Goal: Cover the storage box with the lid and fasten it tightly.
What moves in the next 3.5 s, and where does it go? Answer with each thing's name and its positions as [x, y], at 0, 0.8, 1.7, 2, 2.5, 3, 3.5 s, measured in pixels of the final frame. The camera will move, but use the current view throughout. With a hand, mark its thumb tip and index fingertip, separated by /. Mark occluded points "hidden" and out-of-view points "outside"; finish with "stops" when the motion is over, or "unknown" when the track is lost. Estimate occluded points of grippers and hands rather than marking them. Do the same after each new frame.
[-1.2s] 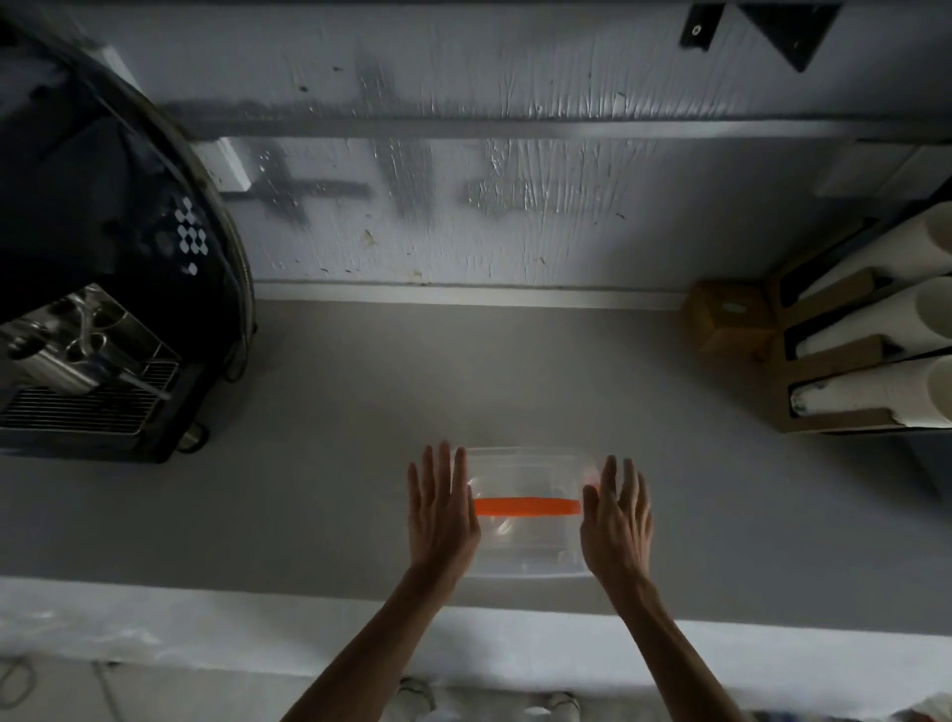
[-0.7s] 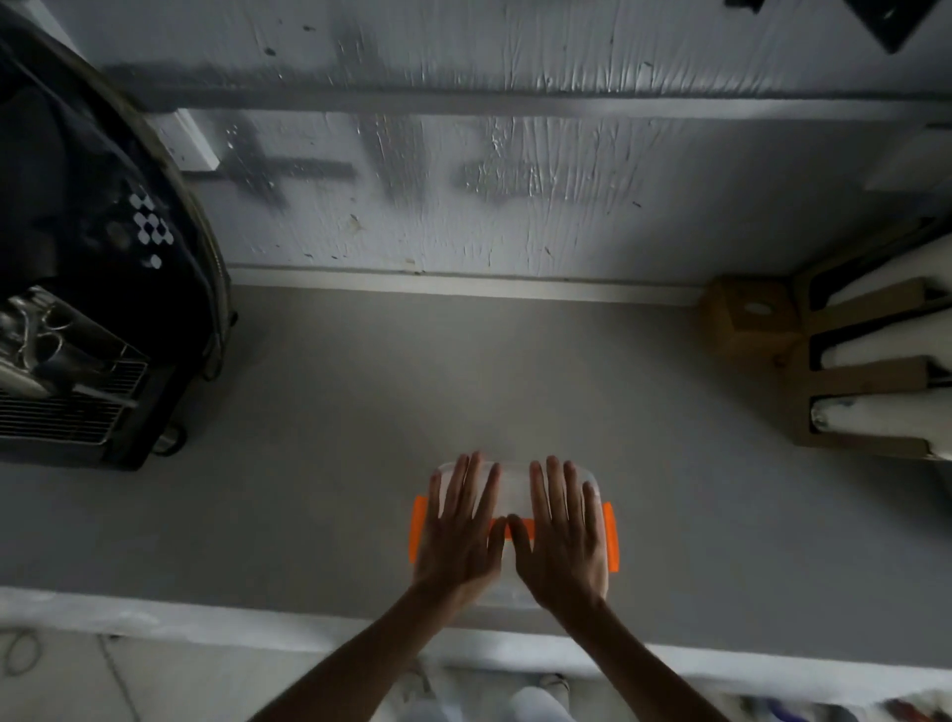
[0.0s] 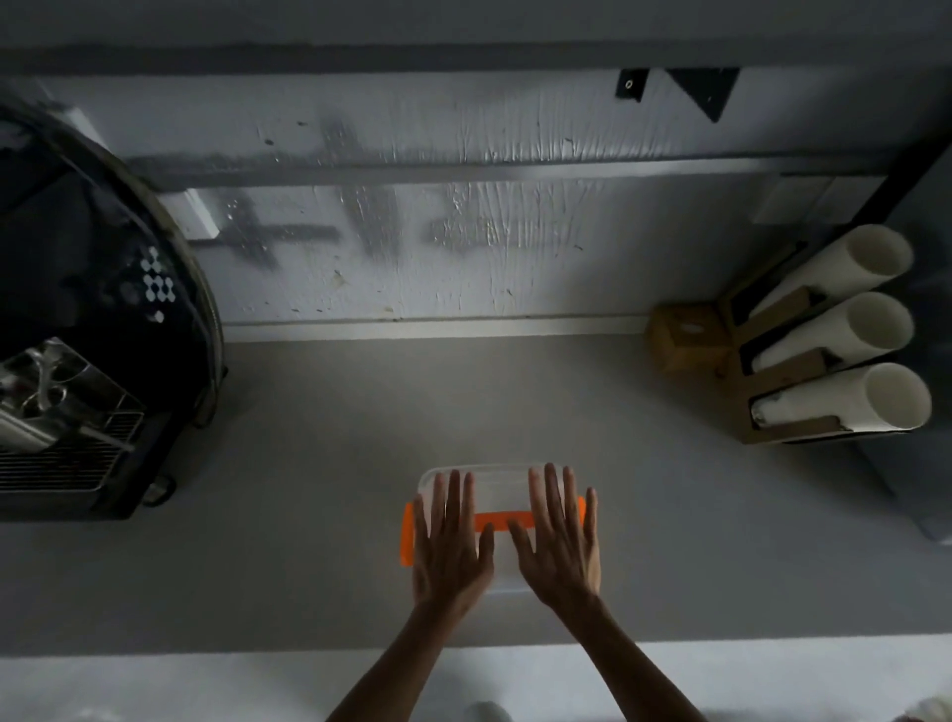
clear plastic storage box with orange-handled lid: [498, 525] [499, 520] [498, 519] [496, 520] [495, 522] [466, 493] [468, 488]
left hand: [488, 526]/[463, 479] [440, 519]/[416, 498] [467, 514]/[414, 484] [465, 514]/[412, 483] [451, 521]/[415, 504] [415, 497]/[392, 473] [450, 555]/[449, 515]
right hand: [515, 521]/[537, 479] [550, 535]/[610, 515] [553, 532]/[578, 510] [555, 532]/[585, 503] [556, 536]/[588, 513] [520, 511]/[545, 488] [493, 543]/[500, 505]

